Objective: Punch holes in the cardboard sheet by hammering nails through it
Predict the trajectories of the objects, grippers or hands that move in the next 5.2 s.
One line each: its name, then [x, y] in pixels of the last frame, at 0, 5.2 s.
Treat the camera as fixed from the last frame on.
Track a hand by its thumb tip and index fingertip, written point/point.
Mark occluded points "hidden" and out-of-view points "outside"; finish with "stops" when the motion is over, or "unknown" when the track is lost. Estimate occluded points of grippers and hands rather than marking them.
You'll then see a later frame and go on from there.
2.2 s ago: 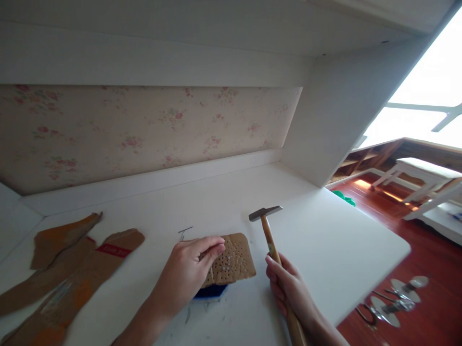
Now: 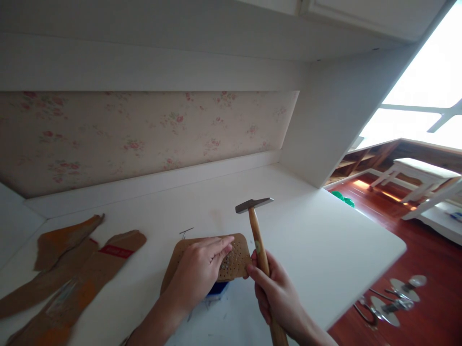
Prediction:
wooden-handled hammer: [262, 257] [278, 256]
left hand: [230, 247]/[240, 239] [219, 253]/[217, 248]
right hand: [247, 261]/[252, 261] [270, 267]/[270, 274]

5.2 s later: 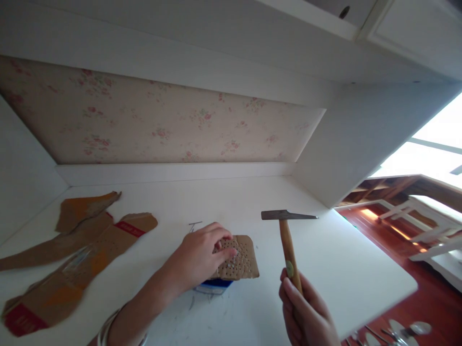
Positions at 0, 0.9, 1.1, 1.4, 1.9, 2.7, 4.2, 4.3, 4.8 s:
wooden-handled hammer: [291, 264] [281, 262] [282, 263] [282, 265] [282, 268] [281, 265] stops
right hand: [283, 272]/[279, 280] [274, 262]/[276, 279] [275, 260]/[276, 279] [274, 259]/[277, 280] [275, 261]/[278, 279] [274, 261]/[276, 279] [274, 259]/[274, 273] stops

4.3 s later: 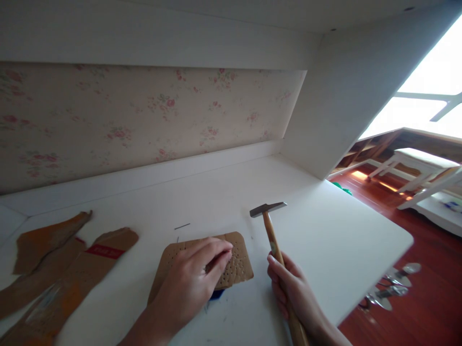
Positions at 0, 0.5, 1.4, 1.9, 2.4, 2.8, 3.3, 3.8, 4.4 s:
wooden-handled hammer: [276, 253] [276, 253] [277, 254] [276, 254] [276, 254] [276, 254] [276, 254] [273, 259] [258, 262]
perforated cardboard sheet: [206, 261] [206, 261] [206, 261] [206, 261] [206, 261] [206, 261] [206, 261] [206, 261] [198, 268]
left hand: [228, 255]/[234, 251] [228, 255]/[232, 258] [227, 255]/[233, 254] [230, 259]/[240, 260] [230, 260]/[240, 261] [230, 260]/[241, 260] [228, 264]/[243, 263] [226, 255]/[236, 255] [222, 256]/[229, 260]
right hand: [268, 254]/[271, 268] [266, 255]/[269, 266] [266, 256]/[269, 265] [267, 255]/[269, 264] [267, 256]/[269, 266] [266, 256]/[269, 265] [266, 255]/[269, 264] [261, 263]/[262, 281] [241, 270]/[248, 268]

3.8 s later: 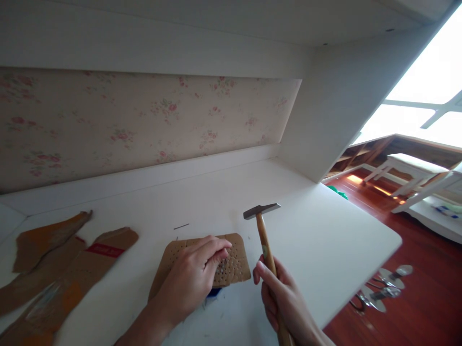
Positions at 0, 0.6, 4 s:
wooden-handled hammer: [268, 257] [254, 259] hidden
perforated cardboard sheet: [204, 263] [194, 269] [197, 267]
left hand: [224, 252]/[234, 251] [220, 253]/[227, 256] [222, 264]/[224, 277]
right hand: [257, 260]/[258, 278] [238, 265]/[245, 265] unknown

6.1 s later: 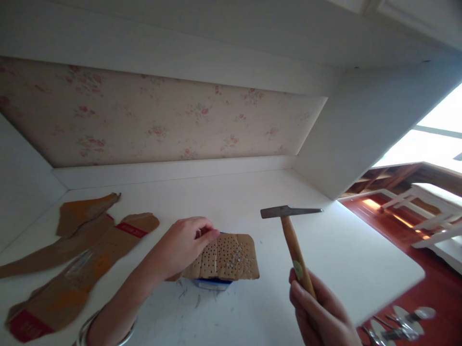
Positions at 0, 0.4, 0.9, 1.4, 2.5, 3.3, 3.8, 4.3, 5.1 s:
wooden-handled hammer: [298, 265] [267, 229] [264, 228] [266, 229] [262, 228] [263, 230] stops
thin steel nail: [198, 219] [198, 219] [200, 218] [207, 219] [198, 213] [202, 211] [206, 216] [210, 204] hidden
left hand: [217, 231]/[214, 239] [182, 219]/[175, 229] [197, 221]/[193, 224] [203, 225]/[201, 230] [198, 215]/[194, 230] [205, 215]/[200, 231] [207, 219]/[209, 227] [203, 211]/[202, 209] [237, 239]/[240, 239]
right hand: [289, 273]/[287, 283] [259, 225]/[263, 235] [257, 221]/[262, 234] [257, 222]/[262, 235] stops

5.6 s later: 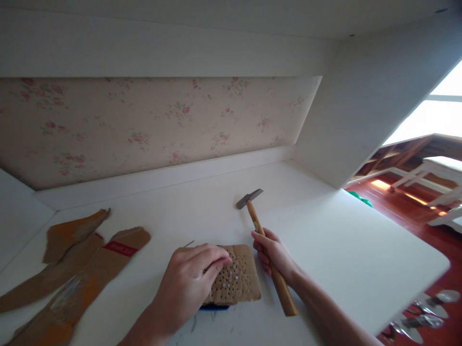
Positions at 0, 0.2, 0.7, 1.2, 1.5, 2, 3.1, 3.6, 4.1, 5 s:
wooden-handled hammer: [262, 237] [262, 238] [262, 238] [262, 238] [262, 238] [262, 238] [266, 250] [273, 253] [282, 259] [276, 259]
perforated cardboard sheet: [215, 276] [215, 276] [215, 276] [215, 276] [215, 276] [215, 276] [222, 277] [229, 288] [216, 288] [216, 288]
left hand: [229, 261]/[232, 262] [228, 260]/[231, 261] [226, 258]/[230, 264] [224, 259]/[230, 266] [225, 260]/[231, 268] [224, 254]/[225, 260] [186, 319]/[190, 321] unknown
right hand: [252, 231]/[259, 241] [252, 231]/[259, 241] [252, 231]/[259, 242] [252, 231]/[259, 242] [251, 232]/[258, 242] [252, 231]/[259, 241] [263, 261]/[256, 262] [261, 264]/[265, 267] [273, 256]/[269, 277] [269, 254]/[269, 274]

